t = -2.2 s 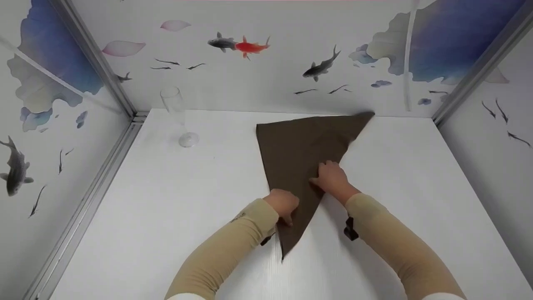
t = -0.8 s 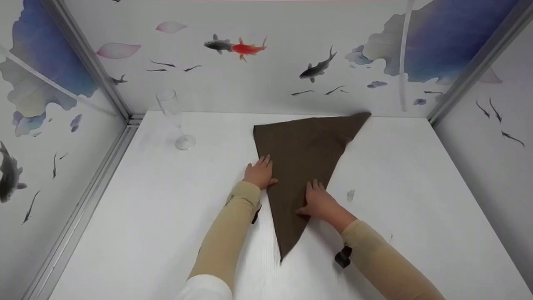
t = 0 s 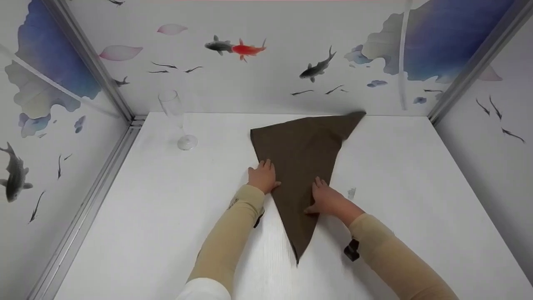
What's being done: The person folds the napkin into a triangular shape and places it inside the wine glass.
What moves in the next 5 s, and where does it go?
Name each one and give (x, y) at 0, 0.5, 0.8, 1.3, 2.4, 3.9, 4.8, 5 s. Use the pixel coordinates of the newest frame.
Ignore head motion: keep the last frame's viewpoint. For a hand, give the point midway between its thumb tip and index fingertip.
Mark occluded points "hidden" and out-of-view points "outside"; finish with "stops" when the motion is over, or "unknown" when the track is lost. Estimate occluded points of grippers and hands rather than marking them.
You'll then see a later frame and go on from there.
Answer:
left hand: (280, 174) (280, 176) (281, 178) (282, 181) (282, 186) (285, 192) (261, 179) (255, 177)
right hand: (312, 197) (315, 195) (315, 195) (317, 196) (317, 181) (311, 178) stops

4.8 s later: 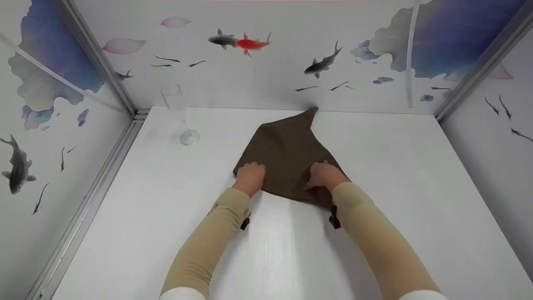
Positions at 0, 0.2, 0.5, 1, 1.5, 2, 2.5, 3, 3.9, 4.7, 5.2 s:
brown cloth napkin: (293, 163) (294, 163) (293, 165) (293, 167) (293, 169) (294, 169) (296, 169) (297, 169) stops
left hand: (264, 176) (257, 173) (257, 178) (257, 191) (259, 198) (273, 195) (281, 201) (287, 204) unknown
right hand: (313, 180) (314, 179) (316, 176) (318, 176) (320, 175) (321, 174) (323, 174) (323, 173) (322, 174) (315, 178) (315, 184)

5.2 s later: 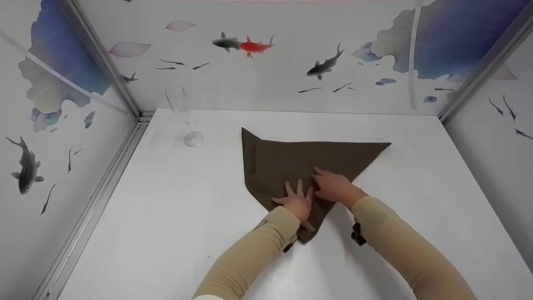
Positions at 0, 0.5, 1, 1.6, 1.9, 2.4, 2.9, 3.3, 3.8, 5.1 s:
left hand: (317, 209) (319, 209) (319, 208) (294, 179) (282, 162) (269, 165) (261, 170) (256, 173) (255, 177) (256, 170)
right hand: (318, 185) (321, 194) (320, 201) stops

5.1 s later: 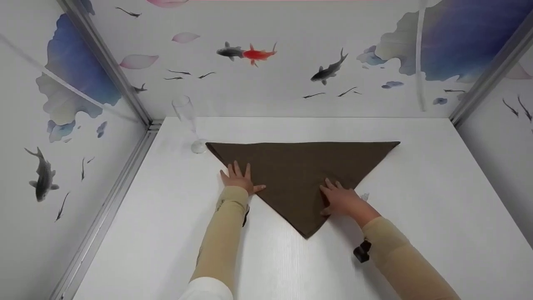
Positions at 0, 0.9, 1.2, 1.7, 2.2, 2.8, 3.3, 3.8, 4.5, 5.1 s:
left hand: (261, 176) (271, 180) (281, 188) (292, 198) (300, 211) (302, 229) (301, 236) stops

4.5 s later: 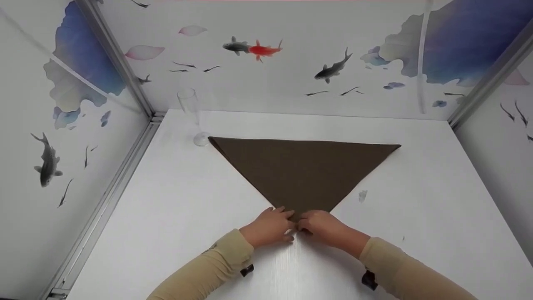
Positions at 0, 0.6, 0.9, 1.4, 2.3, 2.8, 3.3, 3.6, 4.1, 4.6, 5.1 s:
left hand: (299, 234) (300, 233) (301, 230) (303, 223) (304, 222) (304, 219) (302, 218) (304, 217) (303, 217) (302, 215) (300, 214)
right hand: (304, 231) (305, 224) (308, 222) (306, 221) (308, 224) (307, 220) (309, 218) (310, 217) (309, 217) (312, 218) (313, 213)

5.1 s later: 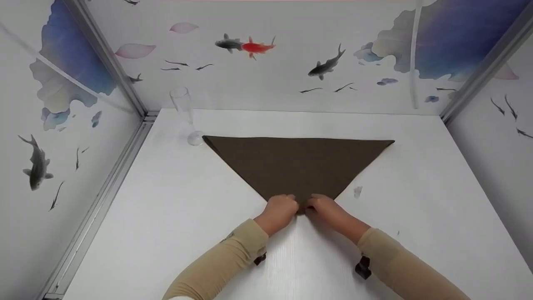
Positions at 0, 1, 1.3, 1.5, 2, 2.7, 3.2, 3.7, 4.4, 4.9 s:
left hand: (297, 211) (292, 203) (294, 200) (295, 199) (293, 204) (292, 211) (293, 204) (293, 200) (293, 200) (293, 205)

